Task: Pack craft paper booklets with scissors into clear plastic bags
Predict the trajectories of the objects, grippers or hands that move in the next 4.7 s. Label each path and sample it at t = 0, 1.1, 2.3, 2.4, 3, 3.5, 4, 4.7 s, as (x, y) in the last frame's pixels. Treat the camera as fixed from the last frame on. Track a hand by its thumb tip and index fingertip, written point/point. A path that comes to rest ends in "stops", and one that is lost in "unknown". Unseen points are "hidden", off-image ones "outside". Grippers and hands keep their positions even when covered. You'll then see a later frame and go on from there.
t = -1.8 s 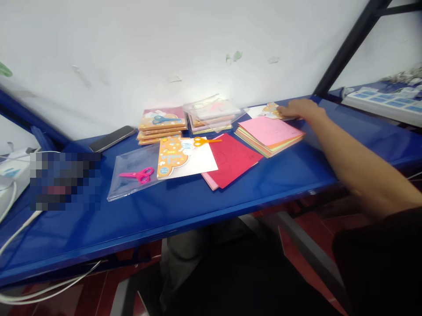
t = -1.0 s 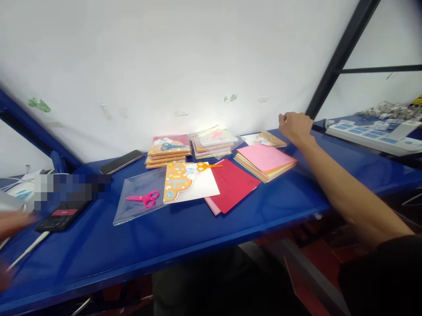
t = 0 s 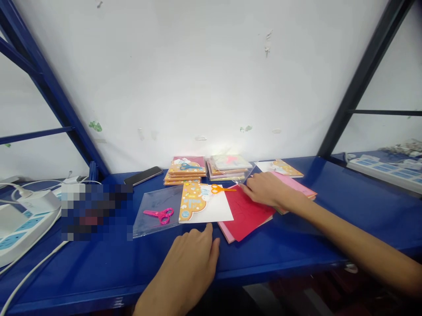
red-topped stack of craft paper: (245, 214) (244, 212) (241, 222) (242, 221) (239, 214) (229, 195) (234, 205) (168, 183)
left hand: (215, 239)/(213, 233) (222, 218)/(225, 209) (241, 222)/(227, 216) (238, 227)/(227, 216) (228, 223)/(214, 196) (224, 222)/(216, 196) (227, 208)/(212, 194) (156, 187)/(150, 171)
right hand: (242, 184)/(253, 192) (247, 189)/(253, 195) (248, 198)/(261, 209) (249, 199)/(262, 210) (242, 181)/(232, 190) (243, 177)/(237, 172) (240, 202)/(238, 196) (229, 194)/(223, 192)

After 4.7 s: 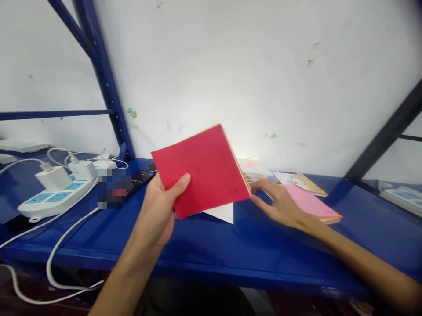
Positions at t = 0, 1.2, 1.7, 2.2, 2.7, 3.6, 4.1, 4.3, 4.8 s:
red-topped stack of craft paper: (201, 172) (196, 174) (227, 193) (229, 195) (233, 197) (93, 144) (71, 143) (85, 146) (142, 159)
orange and white rabbit cover card: (223, 213) (248, 182) (239, 204) (244, 203) (249, 202) (136, 139) (118, 137) (130, 138) (177, 161)
clear plastic bag: (169, 202) (169, 202) (169, 202) (169, 202) (169, 202) (177, 201) (195, 165) (205, 153) (234, 175)
pink scissors: (177, 203) (177, 203) (177, 203) (177, 203) (177, 203) (177, 203) (178, 193) (179, 198) (179, 198)
left hand: (195, 173)/(187, 158) (185, 174)/(179, 159) (219, 198)/(218, 187) (232, 194)/(220, 185) (240, 205)/(232, 192) (130, 152)/(106, 141) (108, 149)/(84, 139) (119, 151)/(98, 140) (160, 166)/(144, 148)
right hand: (253, 195)/(246, 192) (244, 148)/(240, 159) (243, 191)/(237, 186) (240, 200)/(235, 194) (241, 204)/(234, 193) (194, 199)/(208, 206) (218, 158)/(217, 163) (229, 147)/(227, 150) (230, 148)/(230, 158)

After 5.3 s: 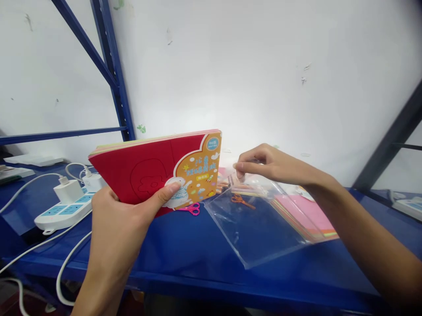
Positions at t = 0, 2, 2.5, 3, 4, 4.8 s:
red-topped stack of craft paper: (165, 171) (198, 191) (203, 188) (205, 173) (215, 198) (211, 208)
orange and white rabbit cover card: (196, 173) (214, 206) (218, 201) (217, 191) (213, 214) (208, 223)
clear plastic bag: (257, 218) (249, 206) (235, 201) (233, 196) (216, 200) (212, 211)
left hand: (178, 183)/(166, 172) (206, 200)/(196, 195) (205, 195)/(199, 186) (200, 183)/(167, 153) (200, 185)/(198, 182) (202, 186)/(197, 185)
right hand: (234, 169)/(242, 182) (235, 183)/(245, 195) (226, 196)/(230, 194) (226, 179)/(229, 180) (225, 173)/(222, 171) (245, 217)/(243, 215)

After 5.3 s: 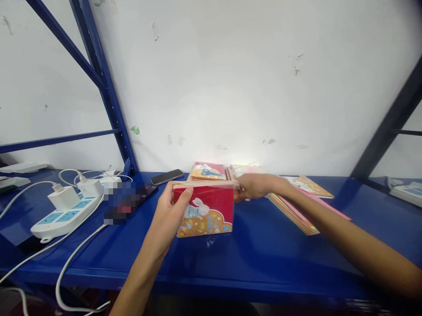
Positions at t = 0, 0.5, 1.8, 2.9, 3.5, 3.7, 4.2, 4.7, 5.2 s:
red-topped stack of craft paper: (206, 206) (211, 209) (217, 215) (240, 243) (240, 244) stops
orange and white rabbit cover card: (202, 222) (209, 223) (215, 230) (240, 255) stops
clear plastic bag: (206, 210) (211, 212) (217, 218) (240, 246) stops
orange scissors: hidden (218, 167) (226, 225) (248, 246) stops
left hand: (195, 184)/(192, 184) (202, 188)/(198, 186) (212, 200)/(201, 188) (218, 215)/(221, 212) (220, 214)/(220, 210) (219, 214)/(217, 213) (217, 214)/(213, 216) (216, 214)/(216, 212) (209, 211)/(215, 215)

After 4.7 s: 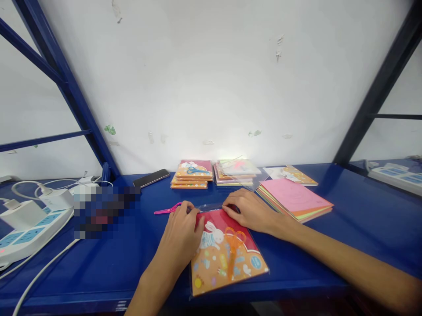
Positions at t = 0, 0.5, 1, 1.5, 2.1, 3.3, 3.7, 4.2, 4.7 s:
left hand: (200, 216)/(201, 213) (193, 213)/(200, 216) (197, 218)/(207, 219) (207, 223)/(216, 222) (201, 221)/(204, 223) (205, 225)/(211, 224) (195, 218)/(195, 219) (194, 217)/(194, 220) (185, 211)/(190, 215)
right hand: (227, 207)/(225, 211) (230, 209)/(223, 210) (234, 210)/(228, 214) (233, 210)/(223, 214) (235, 210)/(223, 215) (236, 211)/(220, 214) (239, 206)/(228, 211) (223, 213)/(222, 210) (224, 209)/(224, 211)

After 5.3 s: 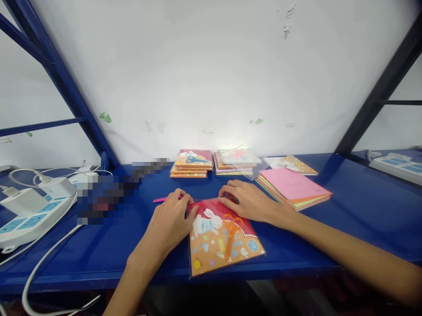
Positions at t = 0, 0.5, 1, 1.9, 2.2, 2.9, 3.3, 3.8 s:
left hand: (193, 205)/(192, 206) (190, 204)/(190, 207) (192, 202)/(191, 209) (187, 201)/(194, 196) (187, 205)/(193, 208) (205, 218)/(215, 210) (205, 218)/(215, 209) (193, 202)/(195, 203)
right hand: (221, 199)/(222, 198) (220, 200)/(222, 197) (221, 196)/(221, 197) (230, 197)/(226, 200) (234, 199)/(228, 200) (232, 201)/(220, 202) (233, 201)/(219, 204) (238, 190)/(232, 192)

